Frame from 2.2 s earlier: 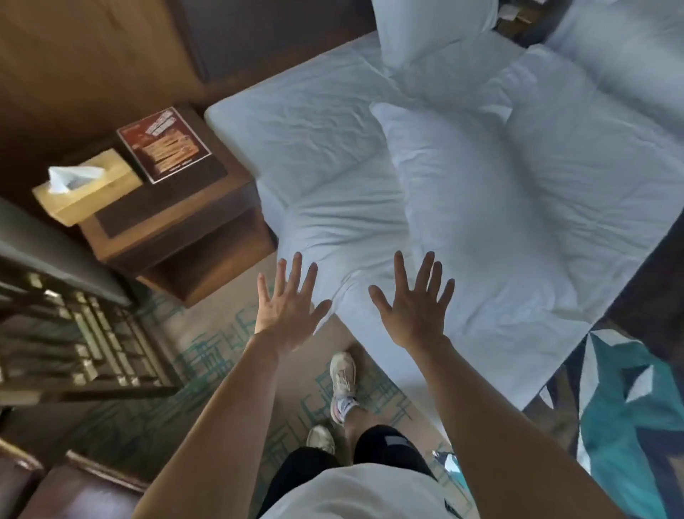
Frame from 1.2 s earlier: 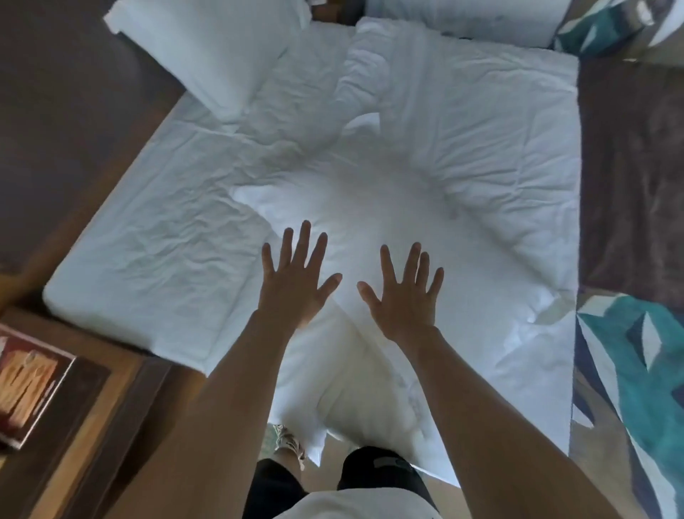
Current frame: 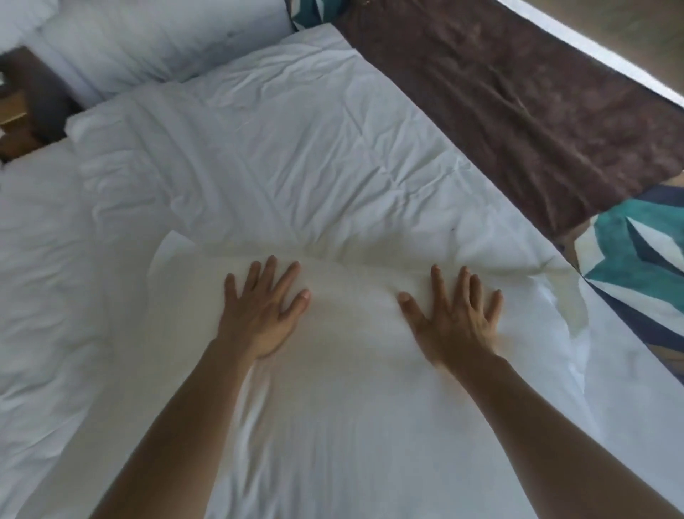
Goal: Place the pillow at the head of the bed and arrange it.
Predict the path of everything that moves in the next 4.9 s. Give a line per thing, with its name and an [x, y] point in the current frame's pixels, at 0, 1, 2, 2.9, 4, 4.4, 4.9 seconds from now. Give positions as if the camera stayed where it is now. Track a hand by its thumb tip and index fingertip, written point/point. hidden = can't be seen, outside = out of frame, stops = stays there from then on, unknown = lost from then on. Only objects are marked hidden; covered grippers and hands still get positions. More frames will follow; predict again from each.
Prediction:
white pillow: [353, 385] [354, 427] outside outside outside outside outside
left hand: [303, 293]/[293, 262] [288, 325]/[272, 299] outside outside unknown
right hand: [406, 294]/[439, 265] [412, 337]/[449, 314] unknown

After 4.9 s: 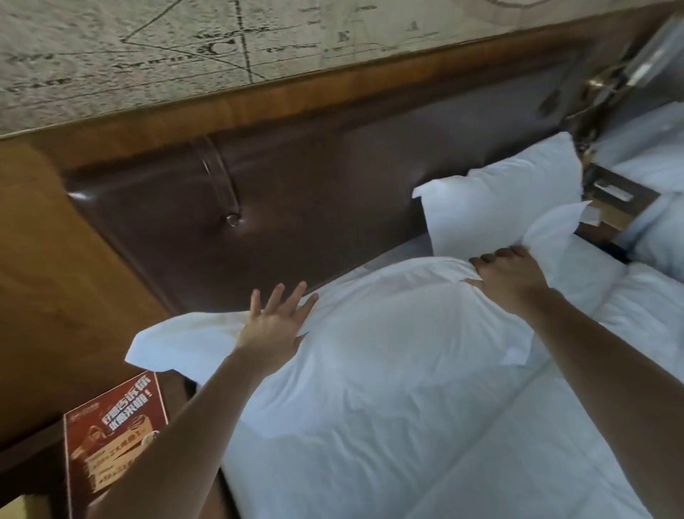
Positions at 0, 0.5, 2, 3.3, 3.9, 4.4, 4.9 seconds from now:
white pillow: [379, 337] [329, 291] [321, 302] [306, 315] [319, 292] [303, 331] [303, 331]
left hand: [305, 330]/[313, 290] [286, 298]/[270, 263] [258, 303]/[234, 297] [358, 271]/[338, 250] [341, 307]/[324, 271] [374, 434]/[367, 372] outside
right hand: [466, 278]/[482, 268] [378, 243]/[382, 216] [339, 249]/[350, 238] [375, 242]/[391, 234] [347, 290]/[360, 265] [419, 433]/[453, 392] outside

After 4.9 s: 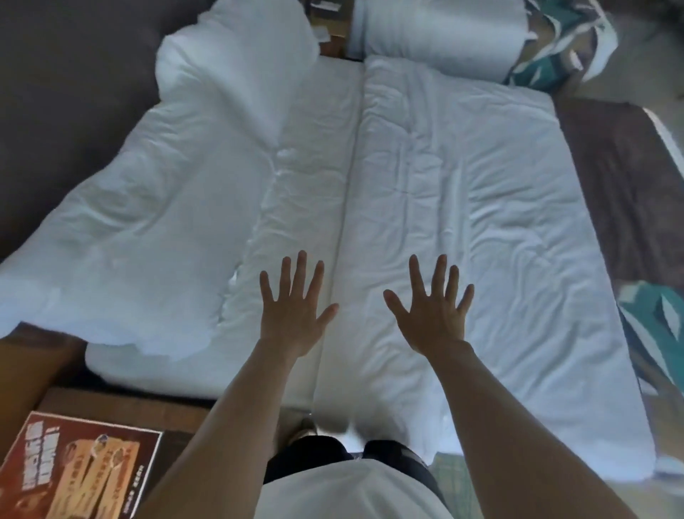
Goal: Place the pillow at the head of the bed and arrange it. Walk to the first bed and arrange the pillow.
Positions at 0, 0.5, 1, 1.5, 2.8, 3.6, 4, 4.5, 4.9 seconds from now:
left hand: [334, 300]/[315, 260] [375, 374]/[378, 320] [485, 479]/[504, 424] outside outside outside outside outside outside
right hand: [390, 292]/[417, 258] [410, 395]/[458, 375] outside outside outside outside outside outside outside

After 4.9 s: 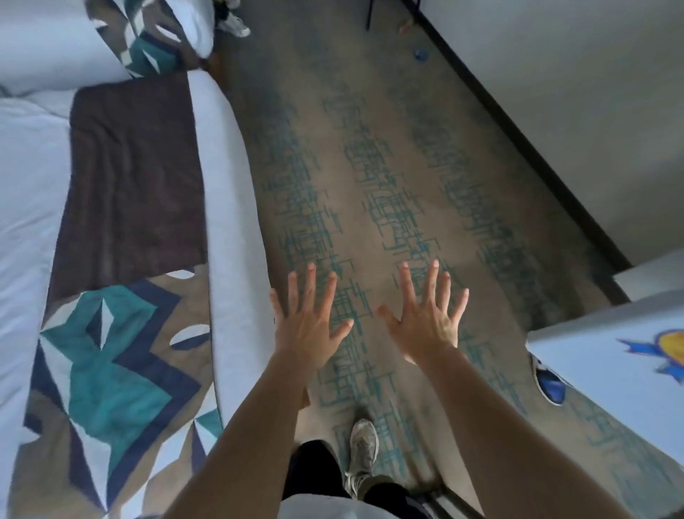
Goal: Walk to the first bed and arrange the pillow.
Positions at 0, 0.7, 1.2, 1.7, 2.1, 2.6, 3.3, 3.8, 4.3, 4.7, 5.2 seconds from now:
left hand: [351, 317]/[328, 272] [328, 216]/[302, 183] [301, 151]/[278, 125] [310, 105]/[286, 82] [312, 66]/[288, 48] [288, 29]/[266, 14] outside outside outside outside outside
right hand: [381, 301]/[408, 264] [354, 209]/[373, 182] [321, 136]/[339, 117] [324, 82]/[336, 69] [322, 52]/[331, 39] [299, 16]/[308, 5] outside outside outside outside outside

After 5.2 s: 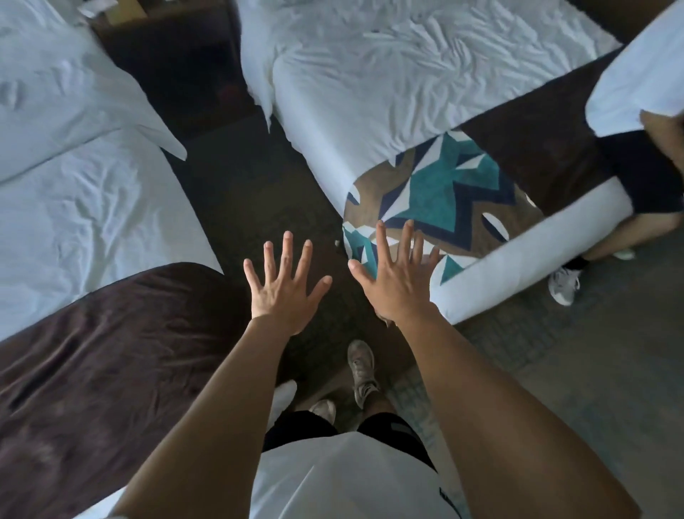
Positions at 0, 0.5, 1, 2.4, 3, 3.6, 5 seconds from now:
white pillow: hidden hidden outside outside outside outside [26, 45]
left hand: [327, 277]/[305, 241] [312, 206]/[279, 182] [245, 155]/[212, 139] outside outside outside outside
right hand: [352, 260]/[383, 222] [333, 187]/[346, 150] [273, 138]/[283, 102] outside outside outside outside

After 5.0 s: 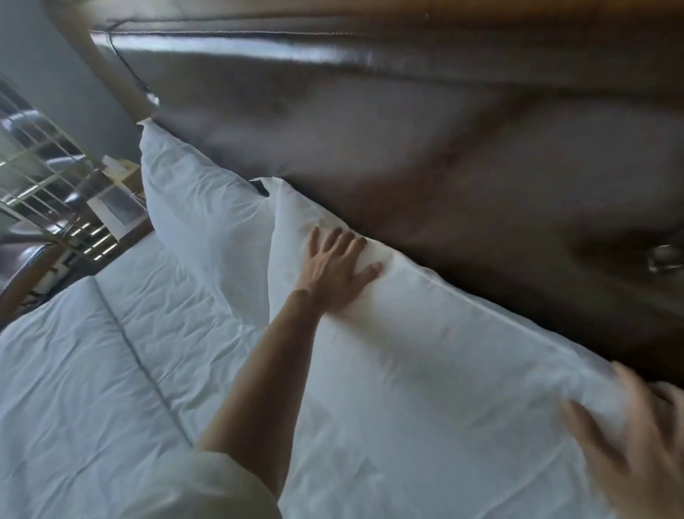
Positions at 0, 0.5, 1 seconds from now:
white pillow: [438, 380] [442, 381] [470, 399]
left hand: [378, 263]/[363, 241] [378, 239]/[342, 262] [409, 255]/[387, 249]
right hand: [573, 418]/[607, 395] [566, 393]/[613, 426] [624, 411]/[675, 385]

